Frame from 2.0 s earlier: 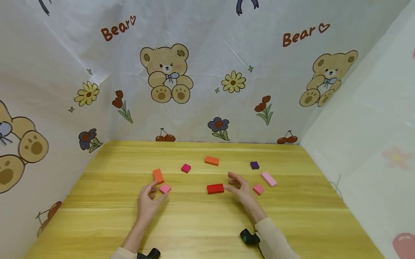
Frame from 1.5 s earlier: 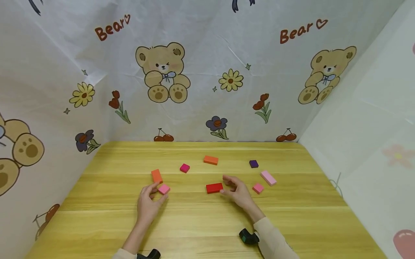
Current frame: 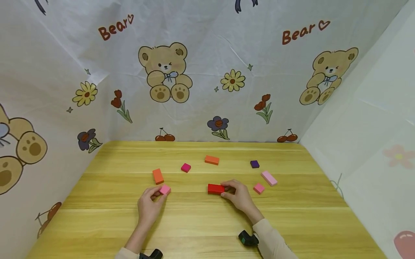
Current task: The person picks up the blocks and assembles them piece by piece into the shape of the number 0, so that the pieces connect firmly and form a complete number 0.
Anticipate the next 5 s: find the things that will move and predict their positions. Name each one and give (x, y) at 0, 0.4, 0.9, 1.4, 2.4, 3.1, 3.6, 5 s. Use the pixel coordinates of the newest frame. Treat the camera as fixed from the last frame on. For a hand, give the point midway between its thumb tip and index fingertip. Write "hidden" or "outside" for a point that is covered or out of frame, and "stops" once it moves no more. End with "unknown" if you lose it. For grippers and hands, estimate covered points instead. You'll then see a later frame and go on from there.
red rectangular block: (216, 189) (214, 198) (211, 215) (209, 224) (208, 229) (208, 229) hidden (209, 229)
pink square block: (165, 190) (170, 193) (182, 206) (185, 213) (189, 217) (191, 221) stops
left hand: (166, 192) (171, 196) (183, 209) (187, 216) (191, 221) (192, 225) stops
right hand: (223, 191) (222, 200) (220, 218) (218, 228) (218, 233) (217, 233) unknown

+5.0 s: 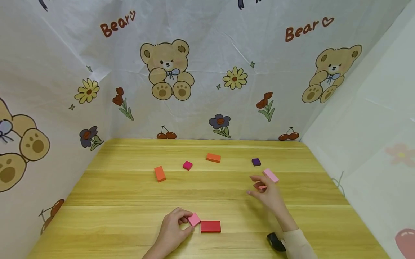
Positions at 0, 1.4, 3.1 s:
pink square block: (261, 187) (261, 185) (244, 200)
right hand: (251, 185) (263, 187) (246, 203)

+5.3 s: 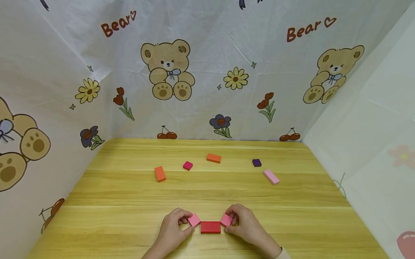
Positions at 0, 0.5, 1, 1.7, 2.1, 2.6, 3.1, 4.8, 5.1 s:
right hand: (228, 225) (228, 225) (228, 225) (228, 225) (230, 224) (248, 200) (276, 169) (274, 178) (274, 179)

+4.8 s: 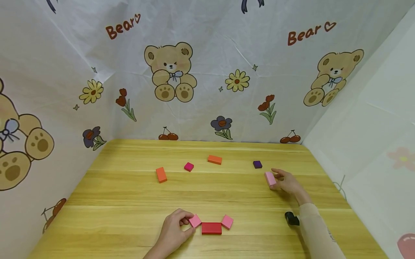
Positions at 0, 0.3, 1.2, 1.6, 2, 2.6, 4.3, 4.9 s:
light pink rectangular block: (270, 179) (270, 179) (271, 179) (273, 177) (273, 177) (272, 178) (256, 181) (245, 187)
right hand: (275, 179) (275, 180) (275, 180) (277, 179) (277, 179) (275, 179) (258, 183) (248, 189)

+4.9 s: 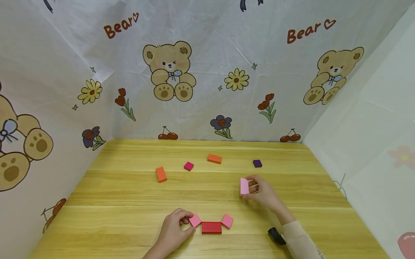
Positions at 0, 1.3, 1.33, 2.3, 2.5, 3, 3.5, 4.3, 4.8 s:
light pink rectangular block: (244, 186) (229, 200) (229, 200) (228, 203) stops
right hand: (247, 189) (232, 204) (232, 204) (232, 207) (232, 207) (232, 207) (234, 203) (230, 210) (229, 213)

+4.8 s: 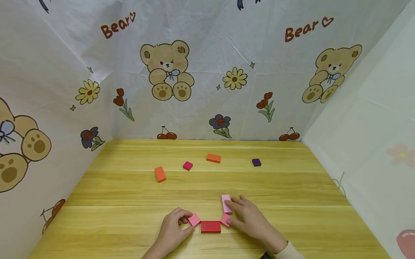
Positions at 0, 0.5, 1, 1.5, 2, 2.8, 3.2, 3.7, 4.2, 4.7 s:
left hand: (196, 224) (196, 224) (196, 224) (196, 223) (183, 205) (158, 172) (161, 172) stops

